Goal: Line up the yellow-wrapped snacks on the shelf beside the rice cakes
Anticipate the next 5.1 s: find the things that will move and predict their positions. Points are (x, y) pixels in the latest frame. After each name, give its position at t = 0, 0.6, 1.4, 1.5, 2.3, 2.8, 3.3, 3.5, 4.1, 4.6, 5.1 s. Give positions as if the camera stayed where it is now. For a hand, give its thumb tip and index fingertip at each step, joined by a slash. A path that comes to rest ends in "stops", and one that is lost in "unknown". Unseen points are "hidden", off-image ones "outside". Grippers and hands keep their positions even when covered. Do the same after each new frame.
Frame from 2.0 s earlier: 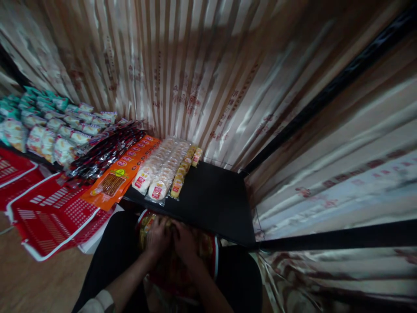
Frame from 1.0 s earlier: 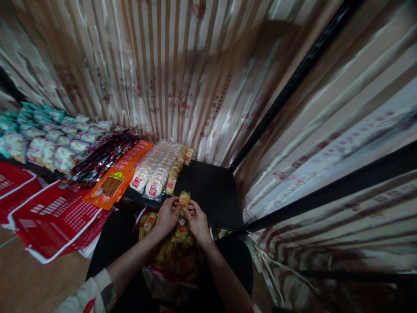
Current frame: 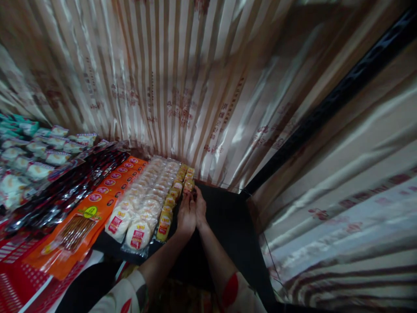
yellow-wrapped snack: hidden hidden hidden hidden hidden outside outside outside (195, 217) (187, 195) (185, 190)
left hand: (191, 201)/(191, 194) (191, 201)/(190, 193) (188, 229)/(189, 218) (186, 244)/(188, 232) outside outside outside outside/(178, 296) (193, 237)/(193, 224) (191, 214)/(190, 202) (186, 210)/(184, 199)
right hand: (191, 195)/(193, 187) (189, 197)/(189, 191) (190, 224)/(183, 215) (188, 237)/(181, 226) outside outside outside outside (194, 222)/(192, 220) (189, 200)/(187, 198) (186, 197)/(189, 193)

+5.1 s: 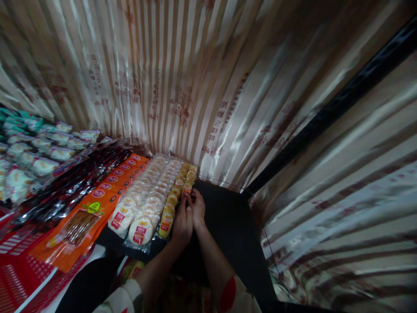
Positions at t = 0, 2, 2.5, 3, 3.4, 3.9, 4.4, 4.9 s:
yellow-wrapped snack: hidden hidden hidden outside outside (189, 278) (193, 213) (185, 197)
left hand: (188, 208)/(186, 197) outside outside outside outside/(179, 312) (184, 280)/(188, 268) (191, 243)/(190, 224) (189, 218)/(186, 205)
right hand: (188, 195)/(191, 191) outside outside outside (203, 302)/(183, 306) (192, 288)/(189, 274) (193, 219)/(194, 212) (189, 204)/(189, 199)

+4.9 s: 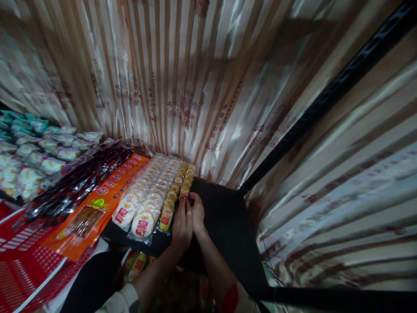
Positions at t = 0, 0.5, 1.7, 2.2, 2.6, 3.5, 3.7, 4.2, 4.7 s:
yellow-wrapped snack: hidden hidden hidden (151, 278) (153, 266) (153, 277) (155, 289) (164, 295) (183, 264)
left hand: (188, 213)/(185, 201) (188, 212)/(186, 201) (170, 301)/(180, 293) (148, 285)/(151, 272) (149, 271)/(153, 268) (145, 287)/(150, 267) (147, 299)/(145, 269) (156, 298)/(156, 284) (177, 272)/(174, 269)
right hand: (188, 200)/(188, 196) (187, 202)/(188, 194) (181, 287)/(172, 278) (158, 301)/(153, 279) unknown

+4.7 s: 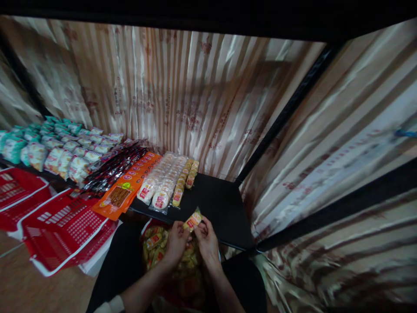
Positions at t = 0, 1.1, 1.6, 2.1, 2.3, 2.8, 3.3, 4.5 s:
yellow-wrapped snack: (193, 222) (189, 185) stops
left hand: (189, 226)/(186, 227) (190, 206)/(191, 193) (192, 202)/(191, 192) (190, 206)/(195, 197) (192, 209)/(198, 204) (164, 257)/(167, 248) (157, 263)/(159, 251) (165, 246)/(171, 237)
right hand: (196, 225)/(200, 216) (192, 187)/(195, 180) (192, 186)/(192, 184) (199, 196)/(199, 192) (202, 208)/(201, 203) (189, 262)/(184, 260) (168, 273)/(162, 270) (171, 265)/(171, 266)

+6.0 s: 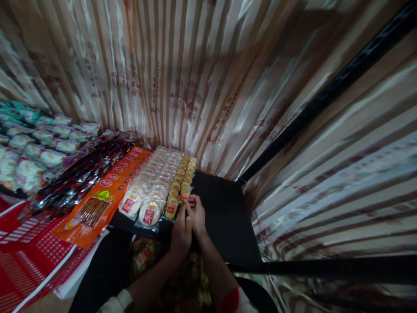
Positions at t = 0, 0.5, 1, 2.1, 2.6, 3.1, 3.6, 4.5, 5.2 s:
yellow-wrapped snack: hidden hidden hidden (170, 266) (184, 243) (190, 222) (185, 204) (181, 200) (181, 200)
left hand: (188, 217)/(186, 204) (186, 225)/(187, 211) (146, 269)/(151, 255) (159, 278)/(168, 270) (180, 253)/(186, 239) (185, 234)/(186, 220) (180, 230)/(185, 216) (181, 286)/(190, 275) outside/(175, 312)
right hand: (186, 200)/(188, 200) (186, 205)/(186, 201) (165, 254)/(162, 249) (166, 286)/(165, 265) (180, 263)/(183, 245) (191, 231)/(192, 221) (186, 206)/(189, 204) (196, 246)/(194, 241) (187, 306)/(187, 302)

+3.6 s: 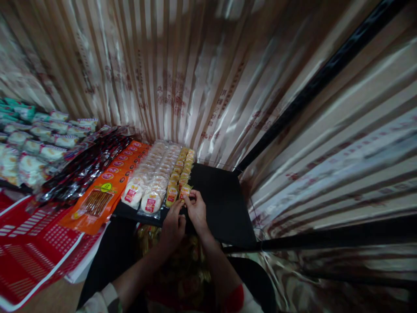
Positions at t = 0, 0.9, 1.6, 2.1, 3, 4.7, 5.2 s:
yellow-wrapped snack: hidden hidden (185, 278) (184, 237) (178, 201) stops
left hand: (181, 217)/(184, 204) (183, 265)/(191, 256) (177, 289)/(178, 288) (181, 249)/(182, 241) (172, 214)/(173, 202) unknown
right hand: (185, 195)/(188, 193) (196, 229)/(193, 226) (189, 282)/(189, 279) (187, 247)/(187, 237) (182, 204)/(183, 200) (205, 260)/(203, 246) (205, 255)/(204, 246)

